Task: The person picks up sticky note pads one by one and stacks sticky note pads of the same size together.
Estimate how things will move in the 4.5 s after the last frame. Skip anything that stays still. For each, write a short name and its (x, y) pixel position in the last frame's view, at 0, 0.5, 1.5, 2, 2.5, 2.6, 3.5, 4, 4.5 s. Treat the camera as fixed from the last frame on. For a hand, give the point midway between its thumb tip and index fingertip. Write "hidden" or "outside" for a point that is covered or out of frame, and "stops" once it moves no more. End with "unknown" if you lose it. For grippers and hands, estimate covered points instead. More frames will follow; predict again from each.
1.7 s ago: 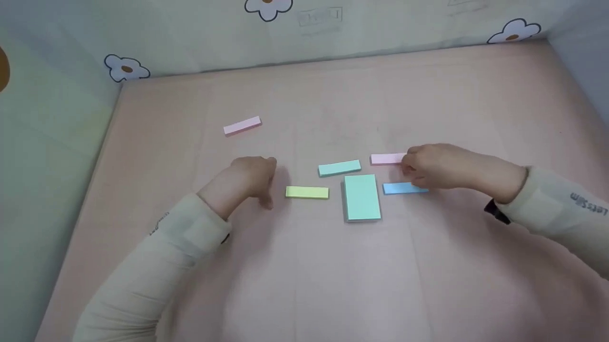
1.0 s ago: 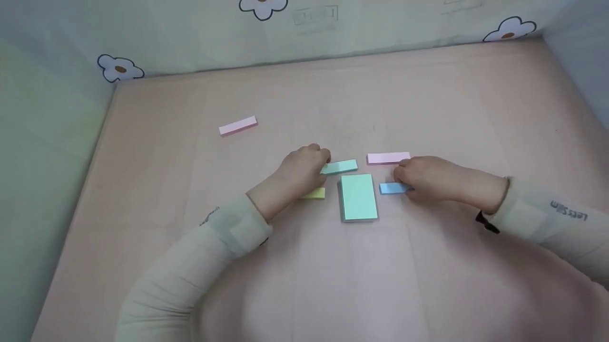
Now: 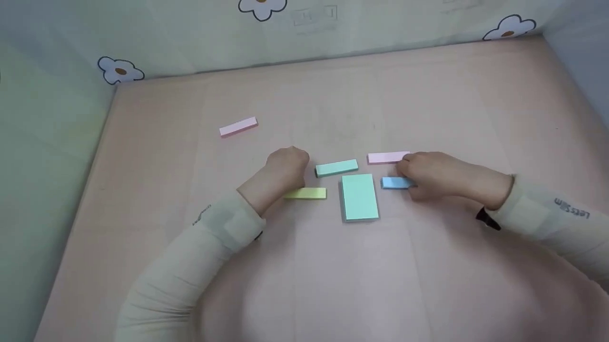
narrow blue sticky note pad: (404, 182) (391, 154) stops
right hand: (405, 184) (393, 159) (389, 160) (389, 160) (403, 143) (407, 146) (411, 161) stops

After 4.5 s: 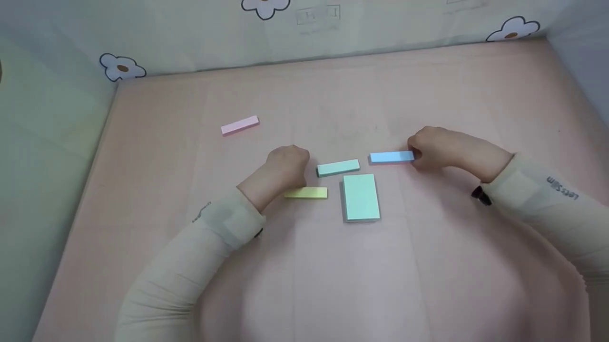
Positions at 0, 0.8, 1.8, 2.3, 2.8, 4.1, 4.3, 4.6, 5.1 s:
narrow green sticky note pad: (339, 167) (339, 167) (364, 145) (397, 150) stops
left hand: (299, 177) (326, 173) (347, 153) (378, 157) (376, 159) (371, 161) (370, 161) stops
right hand: (415, 162) (422, 153) (428, 139) (437, 140) (437, 142) (416, 160) stops

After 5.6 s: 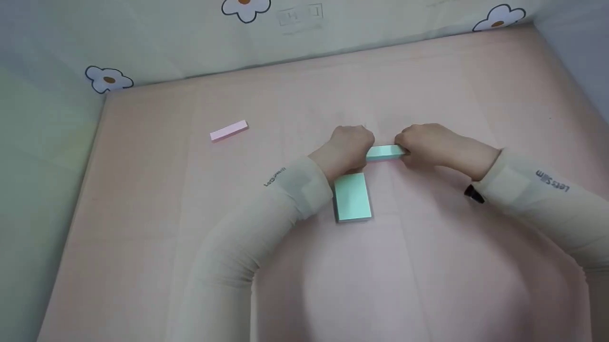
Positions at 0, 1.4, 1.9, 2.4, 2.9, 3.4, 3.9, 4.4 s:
narrow yellow sticky note pad: hidden (298, 195) (296, 194) (294, 177) (297, 162) (341, 143) (377, 144) (386, 149)
left hand: (357, 156) (291, 200) (288, 198) (282, 182) (288, 166) (333, 147) (368, 144) (380, 151)
right hand: (406, 157) (444, 141) (441, 145) (434, 155) (430, 156) (426, 155) (419, 151) (406, 154)

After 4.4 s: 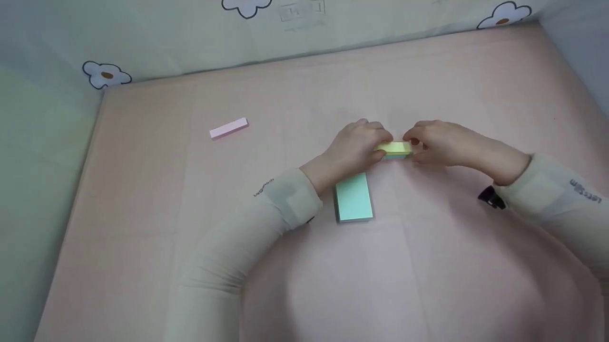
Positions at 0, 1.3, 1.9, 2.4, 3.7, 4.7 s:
left hand: (382, 150) (361, 157) stops

